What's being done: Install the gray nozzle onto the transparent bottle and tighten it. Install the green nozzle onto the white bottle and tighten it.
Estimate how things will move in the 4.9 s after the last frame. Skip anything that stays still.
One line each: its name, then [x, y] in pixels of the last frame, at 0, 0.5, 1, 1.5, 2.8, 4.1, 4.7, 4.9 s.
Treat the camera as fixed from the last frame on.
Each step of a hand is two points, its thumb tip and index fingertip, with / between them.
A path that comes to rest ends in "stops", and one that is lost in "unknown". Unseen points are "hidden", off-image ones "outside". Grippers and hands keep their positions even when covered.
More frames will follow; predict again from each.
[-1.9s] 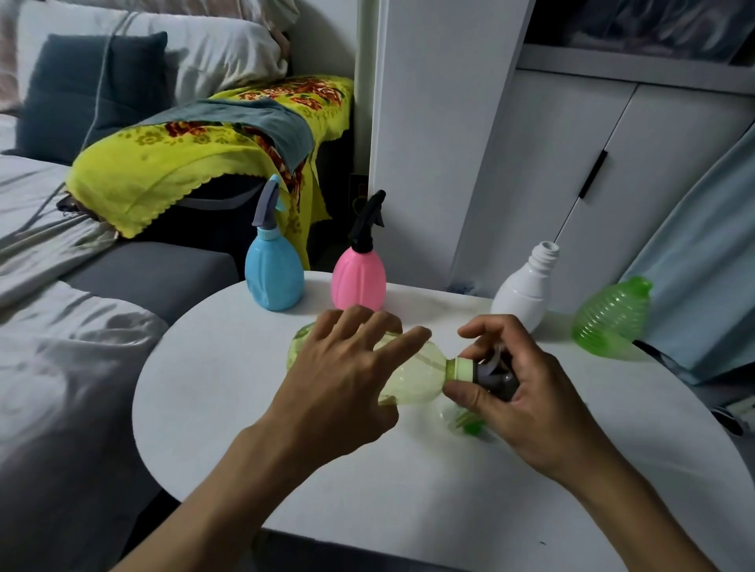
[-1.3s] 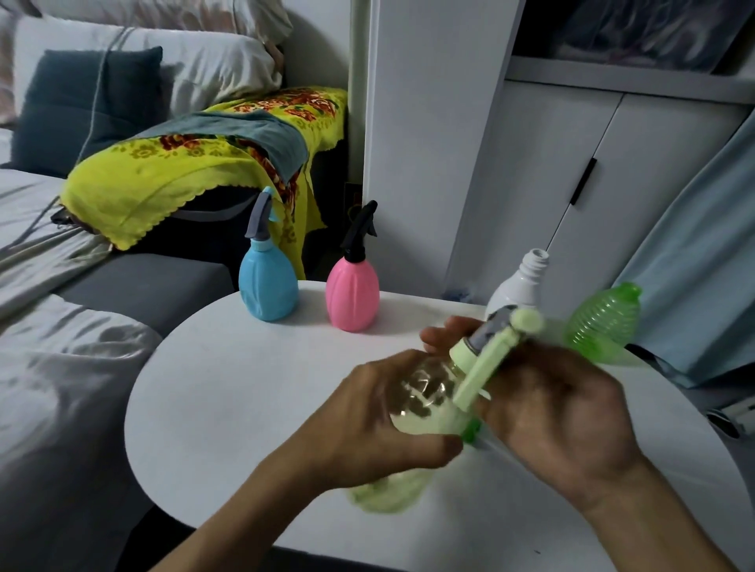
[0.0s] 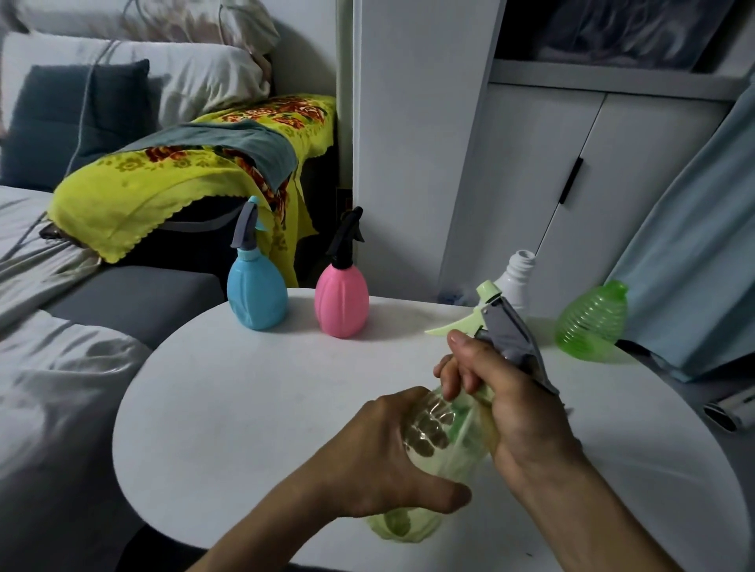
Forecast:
transparent yellowish bottle: [434, 460] [417, 369] [425, 303] [422, 309] stops
gray spray nozzle with pale green trigger: [505, 334] [464, 262] [449, 225] [436, 237] [430, 232] stops
white bottle: [513, 287] [513, 287] [513, 287] [513, 287] [478, 321] [355, 382] [364, 379] [369, 380]
green and translucent spray nozzle: [454, 424] [454, 424] [454, 424] [454, 424] [454, 424] [648, 281] [600, 289] [522, 307]
left hand: [466, 489]/[451, 429] [450, 402]/[416, 330] [387, 377]/[364, 309] [398, 386]/[382, 317] [454, 417]/[414, 295] [353, 446]/[341, 357] [363, 439]/[350, 353] [368, 443]/[358, 353]
right hand: [454, 336]/[477, 387] [400, 359]/[422, 313] [403, 279]/[439, 259] [400, 306]/[446, 274] [482, 285]/[489, 269] [634, 281]/[608, 271] [580, 301]/[565, 288] [499, 329]/[488, 308]

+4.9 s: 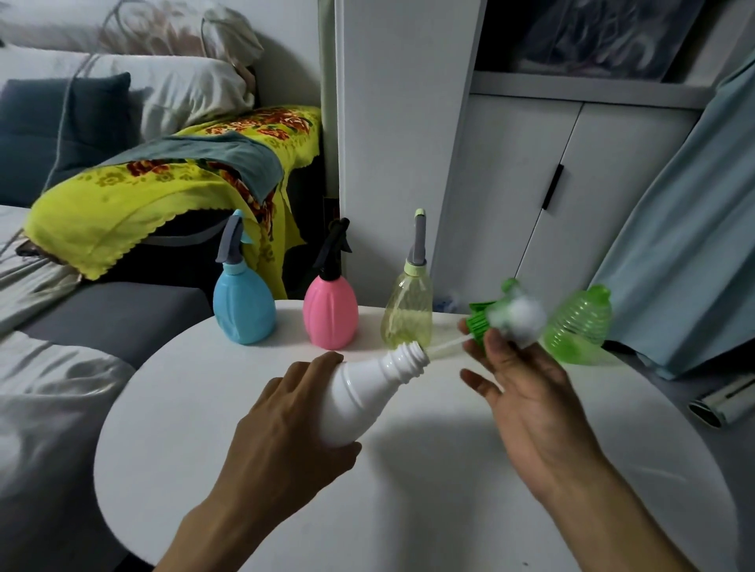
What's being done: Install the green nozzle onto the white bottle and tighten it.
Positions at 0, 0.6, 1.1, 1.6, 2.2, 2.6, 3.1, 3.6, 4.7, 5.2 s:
white bottle: [360, 393] [358, 403] [353, 400] [355, 419] [355, 417] [362, 416] [361, 416] [363, 416] [369, 412] [411, 428]
green and translucent spray nozzle: [510, 316] [471, 357] [459, 371] [464, 412] [465, 409] [474, 409] [470, 414] [473, 418] [472, 340] [477, 305]
left hand: [360, 458]/[348, 367] [340, 448]/[346, 360] [341, 458]/[345, 364] [333, 469]/[351, 379] [334, 460]/[349, 372] [338, 460]/[352, 371] [333, 457]/[349, 372] [335, 456]/[354, 372] [383, 479]/[361, 371] [450, 494]/[417, 396]
right hand: [487, 339]/[476, 318] [435, 370]/[437, 352] [436, 388]/[450, 343] [439, 431]/[442, 394] [434, 426]/[440, 381] [448, 420]/[446, 374] [443, 435]/[443, 370] [445, 421]/[452, 381] [525, 324]/[438, 329] [471, 335]/[453, 320]

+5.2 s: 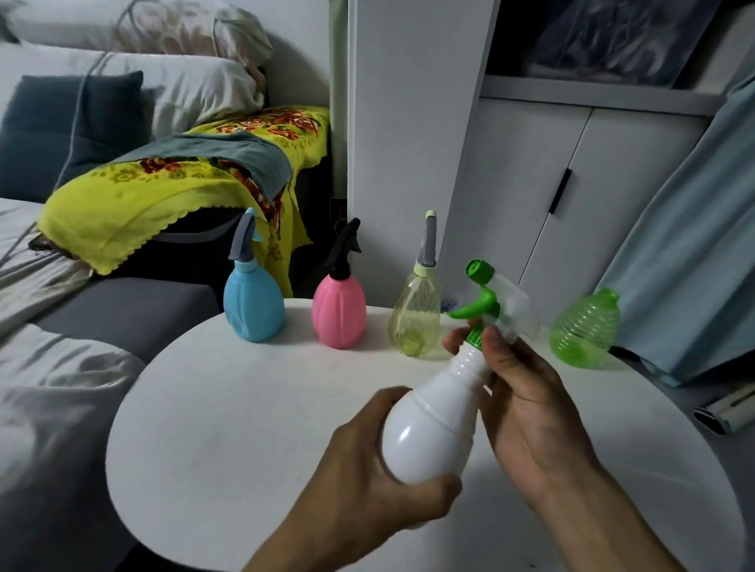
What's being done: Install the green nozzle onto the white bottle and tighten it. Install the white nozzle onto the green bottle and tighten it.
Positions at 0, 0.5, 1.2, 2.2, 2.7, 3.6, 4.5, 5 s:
white bottle: [434, 422] [457, 462] [486, 378] [505, 324] stops
green and translucent spray nozzle: [493, 305] [554, 330] [535, 263] [527, 256] stops
green ribbed bottle: [586, 329] [586, 329] [586, 329] [586, 329] [598, 323] [582, 373] [392, 402] [395, 403]
white spray nozzle with green trigger: [550, 458] [550, 458] [550, 458] [550, 458] [550, 458] [550, 458] [618, 307] [604, 301]
left hand: [462, 492]/[428, 395] [460, 471]/[462, 428] [493, 412]/[460, 346] [437, 390]/[422, 357] [454, 391]/[441, 358] [510, 450]/[461, 344] [404, 448]/[385, 367] [396, 442]/[385, 365]
right hand: [484, 335]/[466, 320] [495, 344]/[517, 369] [459, 365]/[471, 324] [483, 323]/[510, 301] [571, 340]/[591, 332] [544, 378]/[561, 327] [598, 330]/[593, 315] [590, 325]/[572, 296]

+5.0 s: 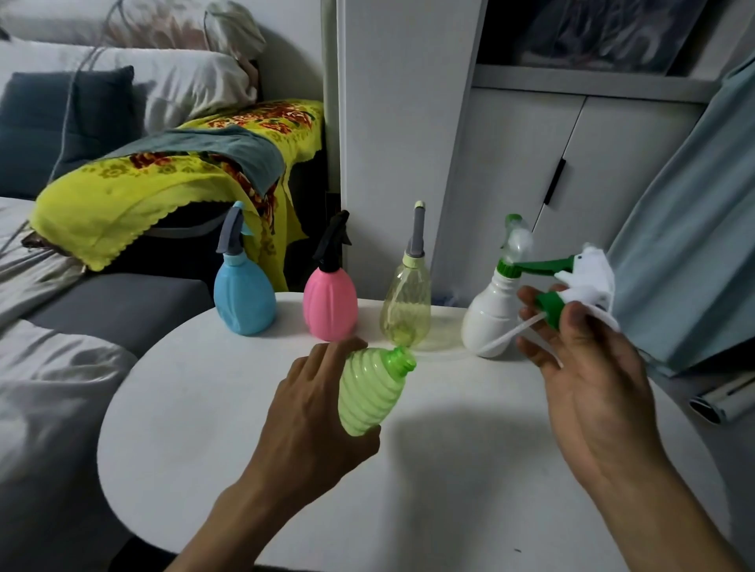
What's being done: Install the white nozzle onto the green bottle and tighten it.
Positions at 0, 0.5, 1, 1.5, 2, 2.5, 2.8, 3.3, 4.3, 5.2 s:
green ribbed bottle: [370, 389] [373, 392] [374, 399] [373, 419] [369, 415] [375, 414] [376, 415] [376, 407] [395, 496] [420, 482]
white spray nozzle with green trigger: [584, 287] [457, 346] [454, 374] [454, 403] [451, 397] [454, 402] [458, 405] [457, 400] [465, 338] [518, 347]
left hand: [381, 430]/[369, 355] [389, 438]/[379, 351] [380, 440]/[383, 358] [369, 459]/[384, 368] [359, 451]/[377, 363] [355, 448]/[378, 367] [358, 453]/[379, 368] [362, 449]/[380, 366] [407, 498]/[449, 454] [435, 447]/[469, 445]
right hand: [570, 311]/[555, 284] [422, 370]/[427, 343] [429, 385]/[442, 324] [418, 426]/[417, 390] [418, 396]/[421, 378] [422, 400]/[423, 382] [422, 394]/[426, 375] [412, 407]/[426, 361] [465, 377]/[427, 320] [481, 343]/[490, 397]

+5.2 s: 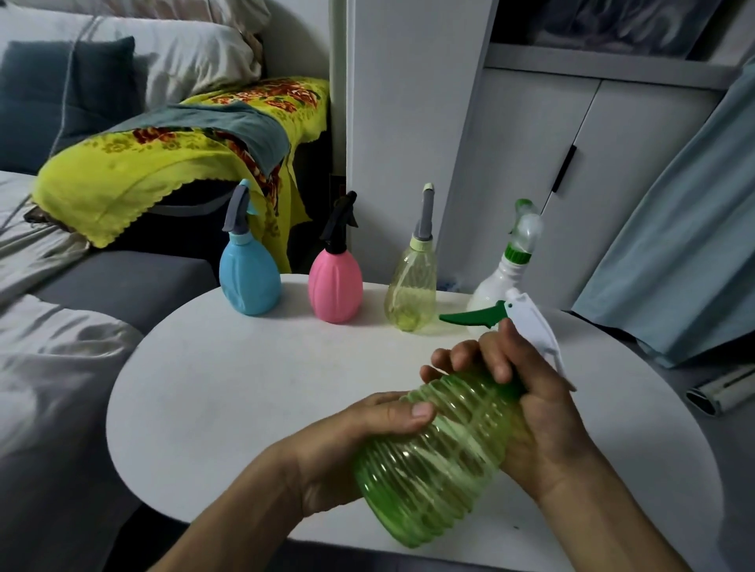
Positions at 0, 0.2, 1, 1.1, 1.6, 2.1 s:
green ribbed bottle: [436, 454] [447, 407] [450, 425] [452, 420] [476, 358] [584, 319]
white spray nozzle with green trigger: [528, 330] [547, 320] [531, 331] [525, 329] [554, 282] [614, 264]
left hand: [445, 424]/[475, 425] [466, 453]/[450, 373] [461, 477]/[451, 390] [474, 477]/[449, 386] [488, 416]/[437, 325] [443, 410]/[433, 361]
right hand: [493, 325]/[500, 378] [485, 313]/[508, 359] [460, 340]/[485, 371] [458, 343]/[480, 371] [462, 353]/[498, 300] [559, 317]/[604, 292]

